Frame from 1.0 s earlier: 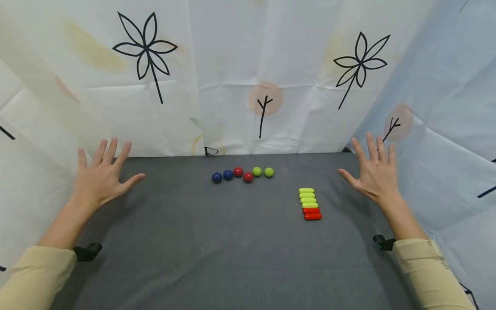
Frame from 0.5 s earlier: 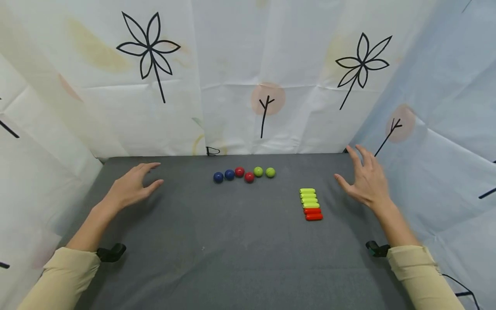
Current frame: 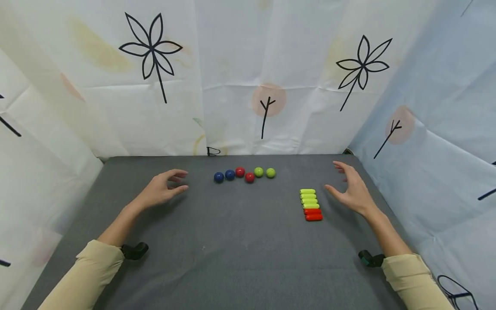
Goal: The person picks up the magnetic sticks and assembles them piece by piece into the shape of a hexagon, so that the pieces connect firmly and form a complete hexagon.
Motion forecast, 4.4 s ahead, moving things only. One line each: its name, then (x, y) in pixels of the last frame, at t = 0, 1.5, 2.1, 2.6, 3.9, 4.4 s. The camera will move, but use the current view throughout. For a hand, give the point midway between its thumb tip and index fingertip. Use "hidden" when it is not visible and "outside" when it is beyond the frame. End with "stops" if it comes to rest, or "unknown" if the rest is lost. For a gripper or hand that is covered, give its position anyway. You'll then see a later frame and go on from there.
blue magnetic ball: (219, 177) (219, 177) (217, 185) (223, 207) (224, 224) (224, 225)
yellow magnetic stick: (308, 191) (308, 191) (308, 191) (308, 191) (309, 187) (294, 188)
left hand: (184, 181) (217, 176) (215, 185) (221, 207) (223, 225) (223, 226)
right hand: (330, 176) (318, 185) (316, 186) (314, 187) (313, 186) (300, 188)

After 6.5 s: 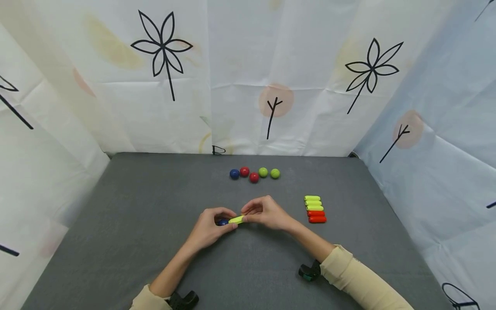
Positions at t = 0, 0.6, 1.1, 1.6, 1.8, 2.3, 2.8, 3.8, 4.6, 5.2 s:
blue magnetic ball: (234, 174) (234, 174) (234, 174) (234, 175) (234, 175) (234, 178) (235, 186) (249, 208) (249, 218) (246, 219)
right hand: (241, 218) (242, 194) (234, 172) (231, 174) (231, 174) (230, 178) (230, 185) (246, 210) (247, 218) (247, 219)

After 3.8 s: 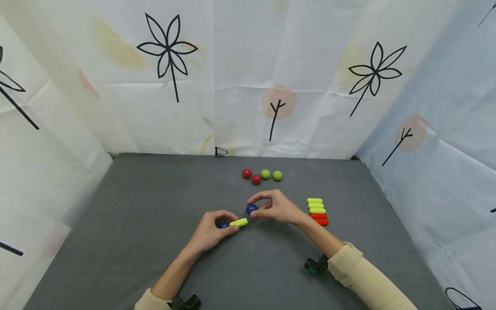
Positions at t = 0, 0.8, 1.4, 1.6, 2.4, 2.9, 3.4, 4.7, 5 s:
blue magnetic ball: (252, 209) (252, 219) (249, 220) stops
yellow magnetic stick: (315, 201) (315, 201) (315, 201) (315, 201) (315, 201) (315, 201) (314, 200) (271, 210) (260, 219)
right hand: (249, 211) (250, 219) (249, 220) (250, 220) (284, 201) (312, 195) (317, 200) (275, 211) (264, 218)

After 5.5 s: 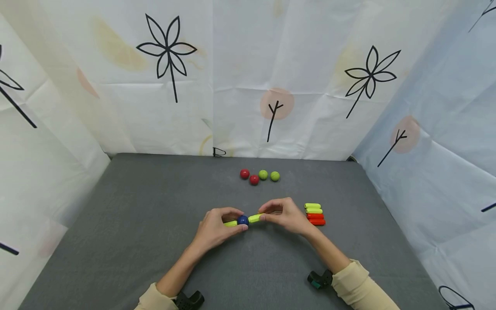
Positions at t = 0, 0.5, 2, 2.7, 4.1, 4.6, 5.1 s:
blue magnetic ball: (243, 221) (235, 221) (231, 222) (231, 222) (230, 221) (231, 224) hidden
red magnetic ball: (245, 174) (245, 174) (244, 174) (242, 175) (261, 208) (258, 217) (254, 220)
yellow magnetic stick: (230, 224) hidden hidden hidden hidden hidden (202, 234)
yellow magnetic stick: (255, 219) (247, 219) (246, 220) (247, 219) (245, 218) (244, 222) (239, 224)
right hand: (259, 217) (252, 217) (242, 170) (239, 173) (260, 210) (258, 218) (254, 221)

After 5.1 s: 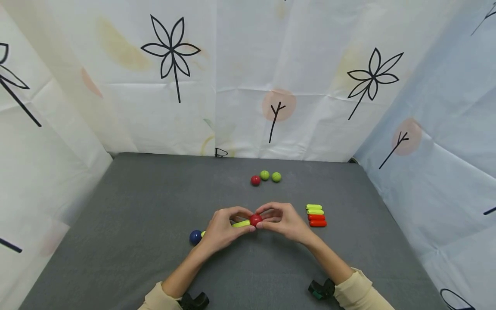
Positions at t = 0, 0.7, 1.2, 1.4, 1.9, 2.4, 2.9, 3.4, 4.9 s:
blue magnetic ball: (196, 237) (193, 237) (192, 238) (192, 238) (192, 237) (192, 237) (192, 237) (190, 237) (180, 238)
red magnetic ball: (256, 220) (253, 222) (254, 223) (254, 223) (253, 223) (253, 223) (252, 221) (251, 221) (240, 224)
yellow magnetic stick: (315, 207) (315, 207) (315, 207) (315, 207) (313, 206) (304, 203) (278, 214) (264, 220) (256, 223)
right hand: (256, 222) (284, 203) (314, 201) (315, 205) (317, 206) (307, 203) (284, 215) (268, 220) (258, 189)

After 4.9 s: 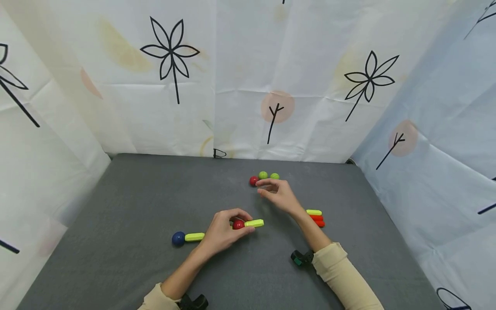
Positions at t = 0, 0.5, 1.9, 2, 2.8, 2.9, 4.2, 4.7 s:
blue magnetic ball: (179, 239) (177, 239) (177, 239) (177, 239) (175, 239) (173, 239) (167, 237) (167, 236)
red magnetic ball: (254, 181) (254, 180) (266, 199) (267, 203) (266, 220) (265, 221) (260, 225) (260, 225)
yellow magnetic stick: (195, 237) (194, 237) (194, 237) (194, 237) (192, 237) (190, 237) (183, 236) (183, 236)
yellow magnetic stick: (254, 223) (253, 223) (253, 222) (253, 222) (251, 223) (249, 223) (245, 225) (244, 225)
right hand: (256, 190) (253, 180) (265, 203) (267, 206) (265, 223) (264, 224) (287, 211) (314, 210)

